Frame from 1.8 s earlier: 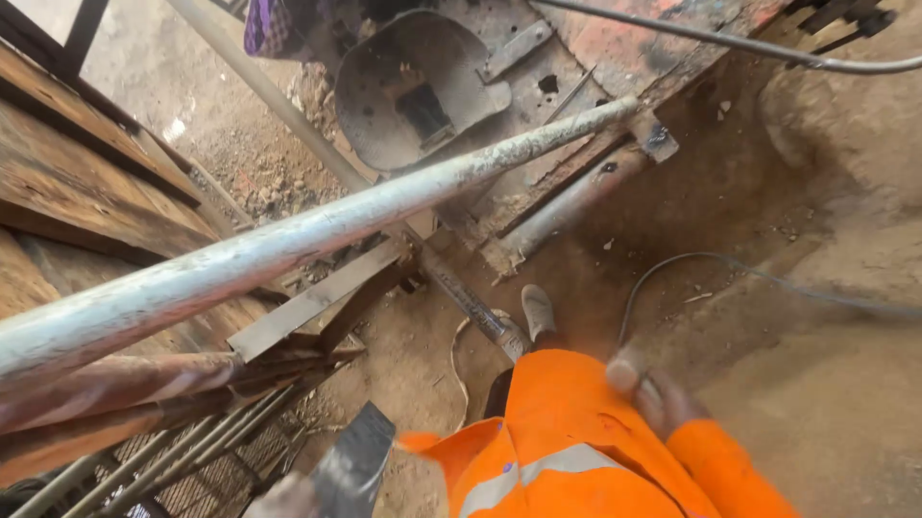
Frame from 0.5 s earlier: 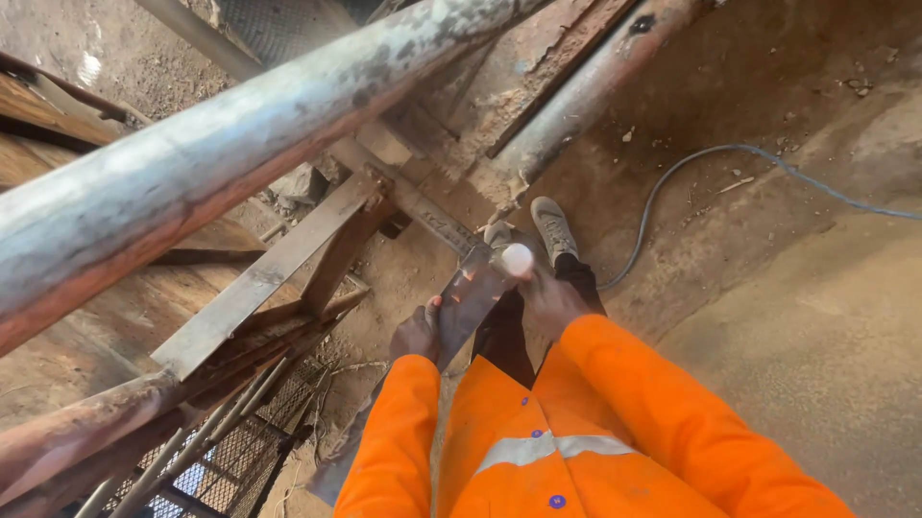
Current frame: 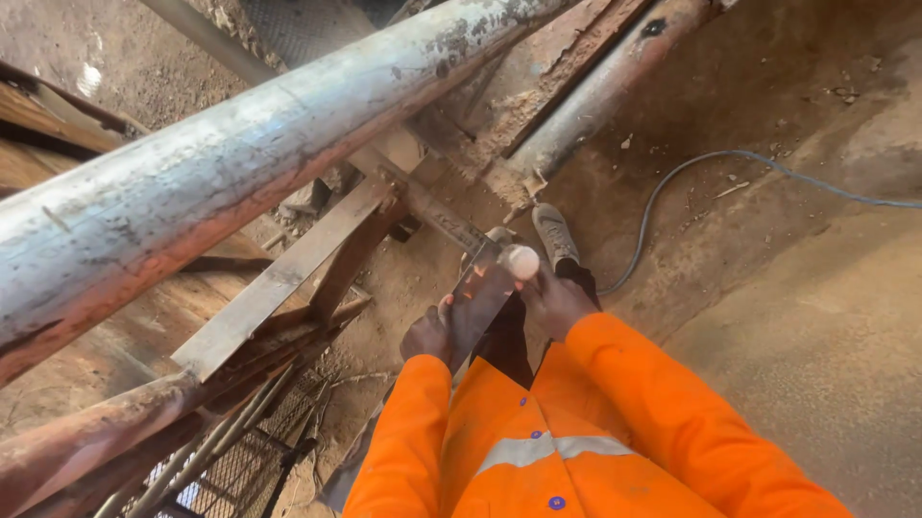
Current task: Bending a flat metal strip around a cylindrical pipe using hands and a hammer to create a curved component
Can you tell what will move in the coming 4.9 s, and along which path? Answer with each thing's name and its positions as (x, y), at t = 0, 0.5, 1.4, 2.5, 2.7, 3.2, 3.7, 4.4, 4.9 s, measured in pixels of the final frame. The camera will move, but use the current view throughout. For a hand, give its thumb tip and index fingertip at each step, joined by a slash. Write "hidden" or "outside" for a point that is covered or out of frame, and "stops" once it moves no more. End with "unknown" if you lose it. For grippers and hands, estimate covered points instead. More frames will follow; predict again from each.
flat metal strip: (439, 353) (445, 341) (447, 334) (452, 333) (455, 335) (457, 336) (453, 334) (449, 328) (443, 331)
steel hammer: (519, 263) (507, 250) (546, 269) (533, 259) (526, 258) (495, 268) (541, 282) (567, 252) (533, 264)
left hand: (450, 295)/(440, 322) (445, 296)/(434, 319) (442, 296)/(430, 314) (451, 294)/(432, 312) (452, 298)/(430, 314) (453, 303)/(433, 322) (452, 298)/(431, 316) (441, 288)/(425, 307) (438, 287)/(423, 306)
right hand: (519, 290)/(531, 263) (520, 275)/(528, 271) (559, 283)/(549, 278) (546, 280)/(545, 275) (539, 284)/(540, 275) (512, 283)/(511, 271) (558, 301)/(556, 294) (581, 271)/(577, 254) (547, 296)/(549, 290)

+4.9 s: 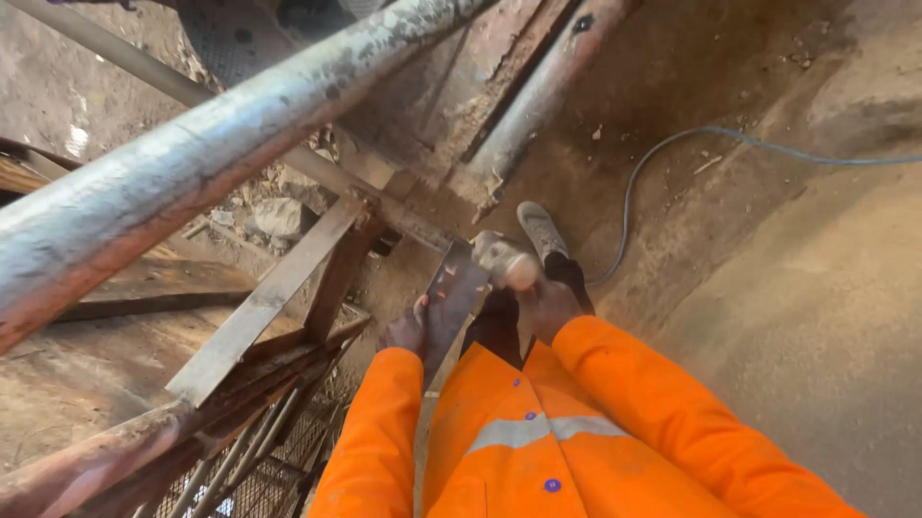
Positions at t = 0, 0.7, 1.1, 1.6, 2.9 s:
flat metal strip: (435, 340) (440, 342) (443, 332) (417, 332) (460, 337)
steel hammer: (509, 265) (499, 267) (601, 275) hidden (520, 240)
left hand: (426, 298)/(415, 318) (427, 300)/(418, 321) (426, 299)/(420, 324) (372, 301)/(404, 320) (445, 310)/(429, 330)
right hand: (525, 293)/(527, 288) (513, 289)/(506, 268) (596, 296)/(622, 303) (605, 266)/(635, 252) (523, 256)/(527, 250)

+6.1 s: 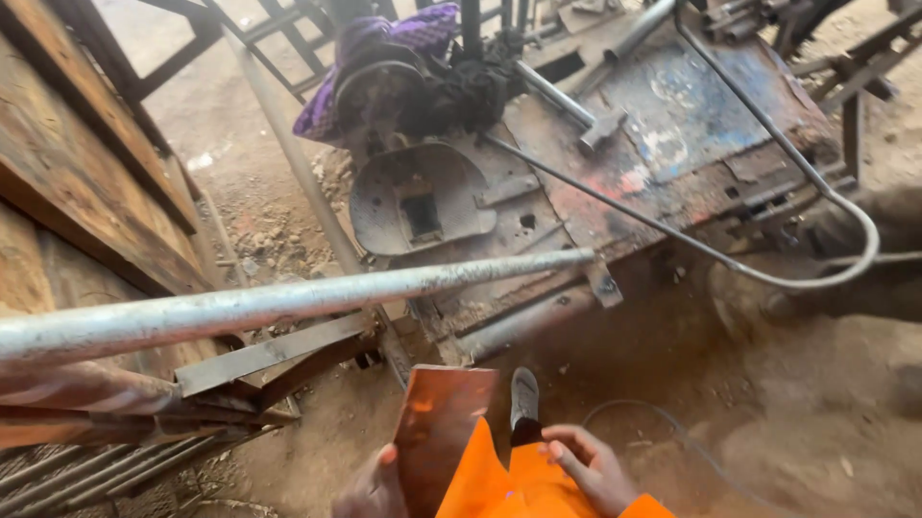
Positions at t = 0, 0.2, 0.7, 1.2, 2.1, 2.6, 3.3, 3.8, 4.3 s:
flat metal strip: (436, 443) (508, 418) (714, 474) (635, 400) (627, 431) (610, 424) (611, 419) (615, 422) (603, 406)
left hand: (390, 452)/(409, 462) (441, 430)/(445, 455) outside/(660, 511) (560, 354)/(594, 375) (543, 334)/(552, 352) (553, 339)/(556, 371) (537, 325)/(541, 348) (547, 341)/(550, 365) (547, 327)/(540, 350)
right hand: (555, 446)/(545, 435) (543, 461)/(511, 419) (742, 464)/(707, 467) (649, 369)/(650, 388) (590, 346)/(602, 354) (591, 364)/(606, 374) (571, 340)/(591, 349) (583, 348)/(599, 355) (583, 345)/(596, 350)

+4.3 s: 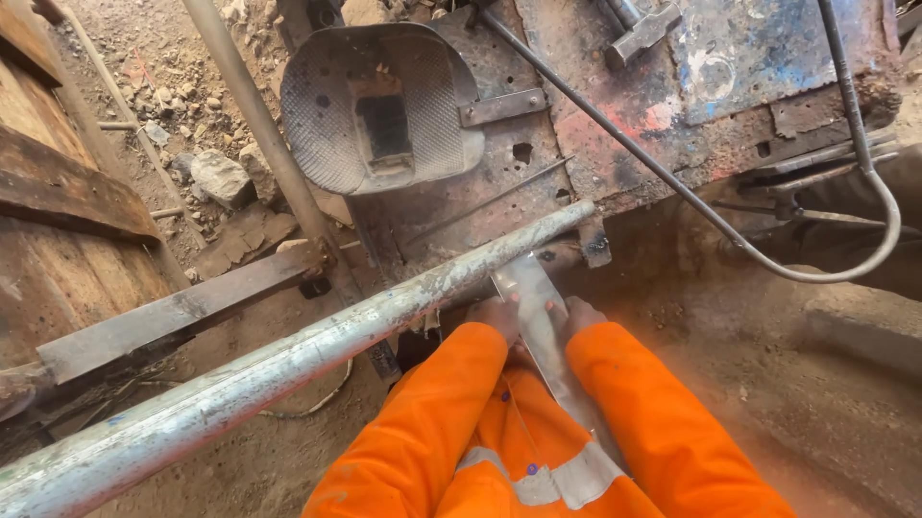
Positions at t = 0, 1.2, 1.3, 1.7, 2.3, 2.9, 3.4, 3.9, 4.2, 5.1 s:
left hand: (520, 297)/(506, 313) (519, 299)/(516, 318) (516, 304)/(513, 322) (516, 289)/(514, 310) (512, 305)/(511, 325) (518, 312)/(517, 333) (521, 315)/(519, 331) (515, 309)/(513, 323) (524, 315)/(525, 334) (527, 325)/(520, 345)
right hand: (551, 305)/(562, 306) (545, 296)/(561, 297) (544, 298)/(557, 301) (536, 284)/(553, 288) (547, 303)/(569, 310) (542, 307)/(570, 317) (544, 302)/(566, 306) (539, 299)/(556, 305) (547, 315)/(574, 326) (552, 313)/(573, 324)

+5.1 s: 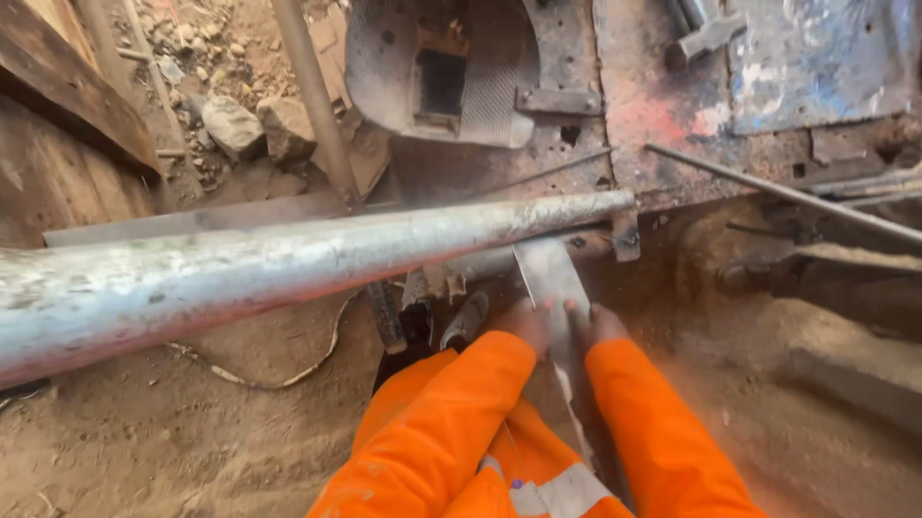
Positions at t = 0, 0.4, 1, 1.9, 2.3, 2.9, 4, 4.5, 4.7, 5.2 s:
flat metal strip: (576, 377) (576, 377) (586, 365) (597, 379) (570, 364) (596, 382) (573, 367) (598, 383) (577, 370) (599, 380)
left hand: (558, 300)/(545, 322) (554, 298)/(541, 313) (570, 320)/(546, 334) (556, 299)/(548, 318) (547, 306)/(535, 320) (560, 309)/(554, 325) (553, 296)/(538, 309) (563, 306)/(545, 320) (557, 305)/(526, 316) (569, 293)/(547, 309)
right hand: (569, 302)/(585, 317) (565, 293)/(583, 305) (587, 324)/(601, 346) (580, 300)/(595, 314) (571, 310)/(583, 321) (588, 312)/(605, 329) (571, 306)/(583, 316) (584, 316)/(598, 327) (576, 331)/(590, 339) (574, 300)/(589, 309)

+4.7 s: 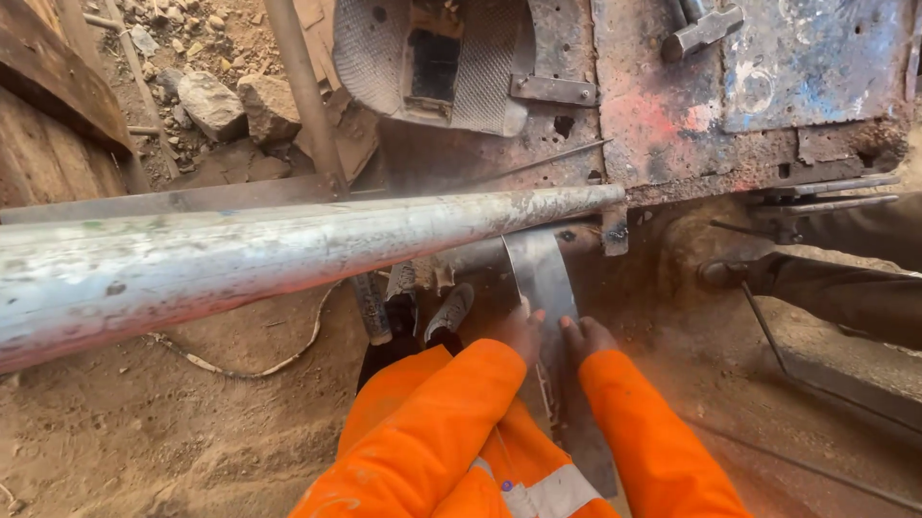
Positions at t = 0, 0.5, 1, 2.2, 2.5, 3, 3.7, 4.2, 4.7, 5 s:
flat metal strip: (562, 363) (584, 373) (583, 370) (579, 355) (581, 351) (578, 340) (575, 340) (570, 346) (566, 334) (564, 327)
left hand: (546, 297)/(514, 308) (558, 286)/(535, 302) (563, 314)/(542, 332) (566, 303)/(545, 316) (556, 290)/(537, 306) (564, 311)/(547, 333) (555, 309)/(548, 334) (566, 320)/(550, 335) (556, 304)/(533, 319) (559, 314)/(546, 348)
right hand: (562, 324)/(574, 331) (561, 293)/(574, 302) (580, 313)/(591, 316) (582, 310)/(589, 322) (579, 303)/(588, 317) (584, 304)/(590, 323) (585, 321)/(593, 342) (587, 335)/(594, 352) (585, 324)/(590, 336) (581, 319)/(593, 337)

